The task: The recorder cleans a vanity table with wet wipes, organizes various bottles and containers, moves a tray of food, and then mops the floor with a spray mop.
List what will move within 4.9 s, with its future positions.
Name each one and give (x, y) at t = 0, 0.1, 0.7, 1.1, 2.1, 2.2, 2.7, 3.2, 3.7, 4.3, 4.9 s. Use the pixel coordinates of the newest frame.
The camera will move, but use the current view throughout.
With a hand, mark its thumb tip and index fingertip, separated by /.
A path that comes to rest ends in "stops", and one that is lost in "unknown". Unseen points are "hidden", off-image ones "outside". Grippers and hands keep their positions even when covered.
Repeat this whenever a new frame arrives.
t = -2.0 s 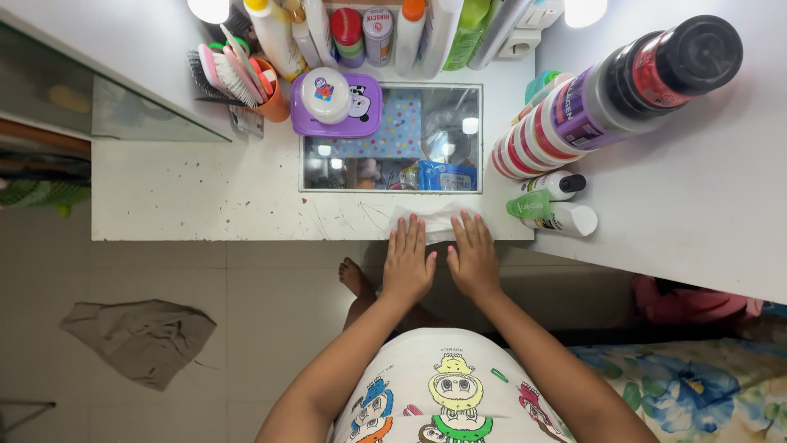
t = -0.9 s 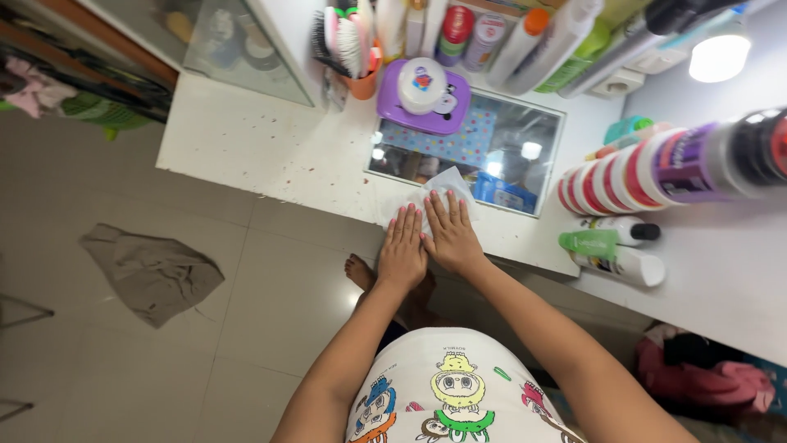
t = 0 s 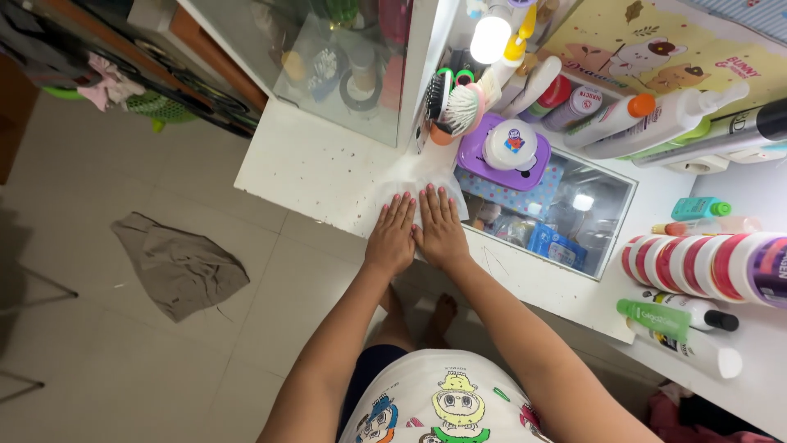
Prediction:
white wet wipe: (421, 198) (422, 188) (419, 165) (416, 165) (387, 217) (388, 215) (377, 191) (350, 166) (304, 146) (254, 124) (250, 142)
left hand: (411, 232)/(411, 201) (410, 220)/(411, 188) (411, 190)/(413, 159) (411, 185)/(412, 155) (395, 247)/(385, 219) (397, 246)/(383, 220) (389, 218)/(366, 196) (366, 184)/(344, 169) (319, 160)/(298, 148) (274, 140)/(256, 128) (267, 158)/(244, 152)
right hand: (414, 228)/(422, 193) (413, 216)/(426, 181) (415, 185)/(423, 151) (413, 182)/(421, 148) (398, 244)/(393, 209) (400, 244)/(390, 209) (389, 211)/(379, 176) (368, 183)/(358, 144) (323, 160)/(308, 124) (277, 139)/(261, 105) (271, 158)/(252, 127)

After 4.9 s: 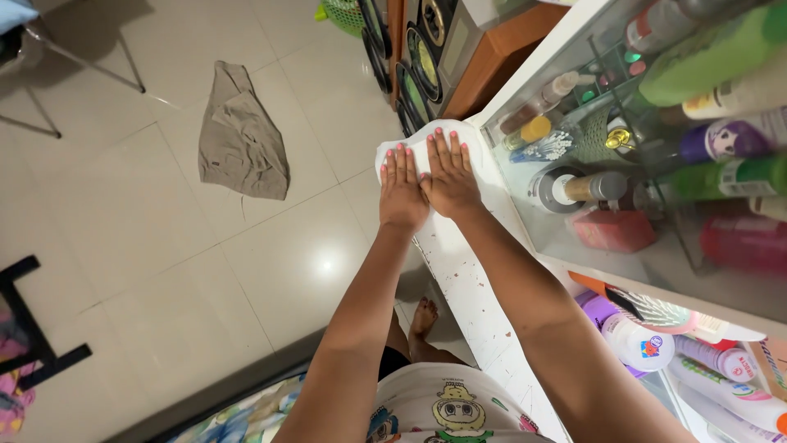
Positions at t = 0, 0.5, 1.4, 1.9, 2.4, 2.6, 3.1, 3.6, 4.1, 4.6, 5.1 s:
white wet wipe: (422, 148) (432, 200) (470, 301) (447, 233) (415, 168) (412, 156) (423, 134) (445, 118) (453, 185) (472, 272) (504, 327)
left hand: (425, 175)/(408, 149) (431, 232)/(416, 204) (461, 336)/(461, 303) (437, 267)/(432, 236) (410, 198)/(400, 171) (406, 188)/(397, 160) (422, 165)/(416, 137) (441, 153)/(440, 125) (455, 220)/(450, 191) (468, 307)/(471, 275) (473, 354)/(493, 328)
right hand: (425, 174)/(433, 136) (432, 231)/(431, 195) (464, 334)/(473, 298) (436, 264)/(440, 228) (411, 197)/(409, 163) (408, 187)/(408, 153) (423, 163)/(432, 128) (440, 148)/(451, 113) (454, 215)/(464, 181) (468, 302)/(482, 269) (477, 353)/(505, 330)

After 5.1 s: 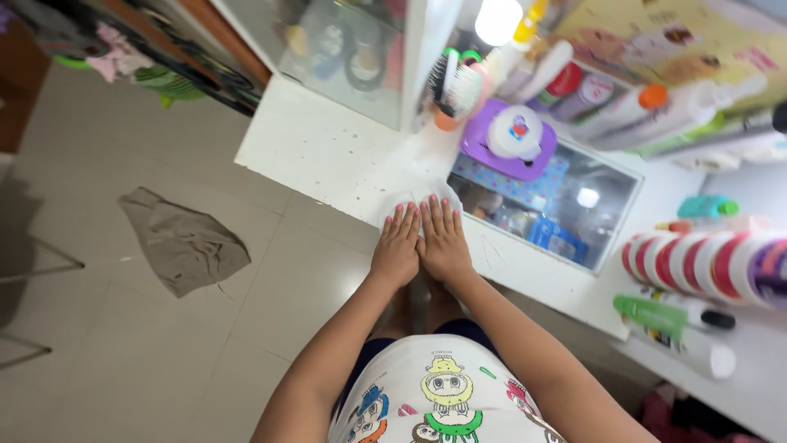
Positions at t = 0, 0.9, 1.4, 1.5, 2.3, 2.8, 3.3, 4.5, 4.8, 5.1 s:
white wet wipe: (421, 204) (587, 287) (597, 304) (587, 298) (472, 236) (447, 214) (436, 233) (325, 331) hidden hidden
left hand: (414, 242)/(415, 212) (549, 314)/(569, 288) (562, 327)/(581, 299) (558, 321)/(576, 293) (453, 271)/(456, 231) (429, 246)/(429, 206) (417, 254)/(413, 220) (124, 423)/(99, 401) outside outside
right hand: (417, 240)/(424, 206) (547, 309)/(575, 286) (560, 320)/(594, 296) (553, 316)/(587, 289) (452, 275)/(466, 233) (430, 254)/(446, 204) (433, 260)/(447, 214) (148, 379)/(111, 340) (85, 426)/(39, 405) outside

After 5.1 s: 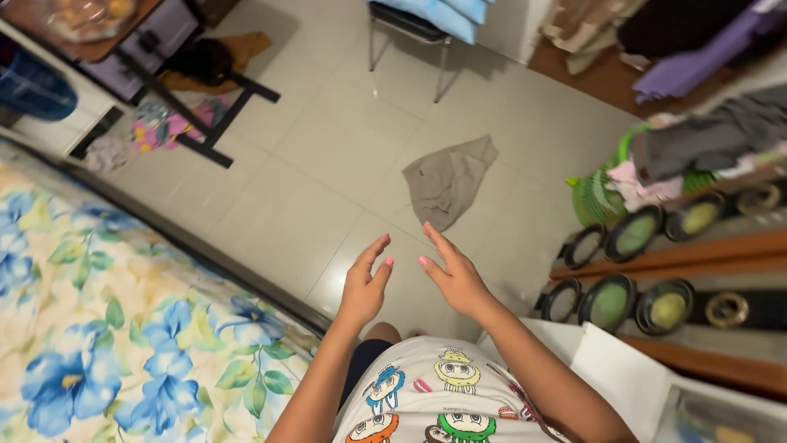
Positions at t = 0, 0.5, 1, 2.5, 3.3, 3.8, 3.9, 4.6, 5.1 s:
left hand: (390, 263)/(387, 237) (302, 203)/(296, 182) (237, 139)/(232, 125) outside outside outside outside outside outside
right hand: (424, 261)/(430, 224) (336, 196)/(335, 161) (265, 131)/(261, 102) outside outside outside outside outside outside

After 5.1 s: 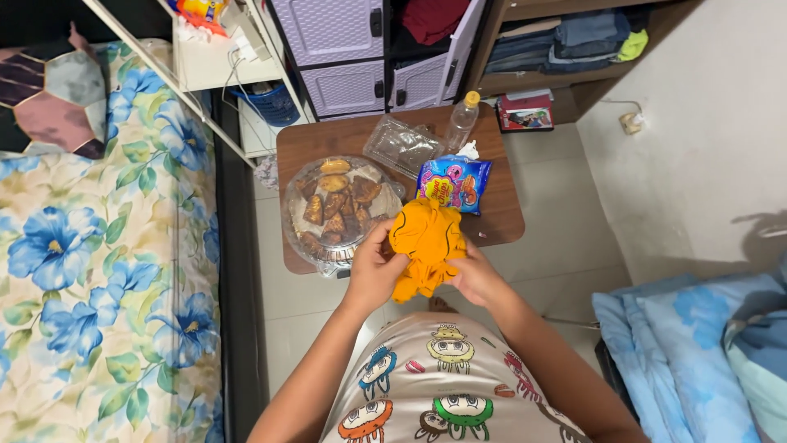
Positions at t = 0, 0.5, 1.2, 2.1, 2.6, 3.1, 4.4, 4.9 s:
orange cloth: (425, 246) (437, 165) (408, 4) (373, 53) stops
purple cabinet door: (465, 47) (465, 47) (465, 47) (474, 33) (465, 35) (448, 11) (453, 11) (446, 9)
left hand: (408, 256)/(412, 225) (429, 198)/(418, 154) (411, 25)/outside (387, 61)/(376, 51) (427, 54)/(420, 46) (396, 47)/(391, 35) (388, 53)/(384, 43) (387, 44)/(380, 34)
right hand: (443, 254)/(436, 235) (454, 178)/(455, 153) (427, 21)/outside (434, 27)/(433, 17) (444, 46)/(443, 39) (405, 15)/outside (403, 30)/(400, 33) (400, 25)/(399, 11)

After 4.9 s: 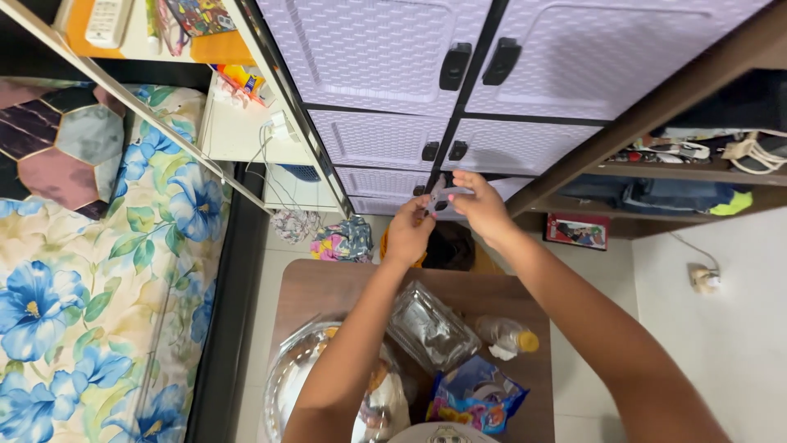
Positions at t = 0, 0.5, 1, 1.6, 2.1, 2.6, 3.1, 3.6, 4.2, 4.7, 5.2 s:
round food tray with clear lid: (341, 384) (341, 384) (341, 384) (340, 376) (344, 370) (342, 369) (342, 368) (342, 372) (345, 373) (342, 379) (333, 383)
left hand: (433, 215)/(427, 197) (433, 312)/(424, 281) (366, 429)/(358, 395) outside/(288, 433) outside/(255, 433) outside/(249, 427) outside/(248, 425) outside/(261, 428) outside/(284, 442) outside outside
right hand: (455, 196)/(456, 172) (472, 330)/(476, 284) (443, 438)/(436, 394) (417, 397)/(417, 373) (410, 384)/(411, 370) (407, 391)/(407, 385) (405, 384)/(405, 385) (381, 383)/(390, 362) (376, 388)/(388, 367) (372, 397)/(383, 356) (363, 402)/(372, 356)

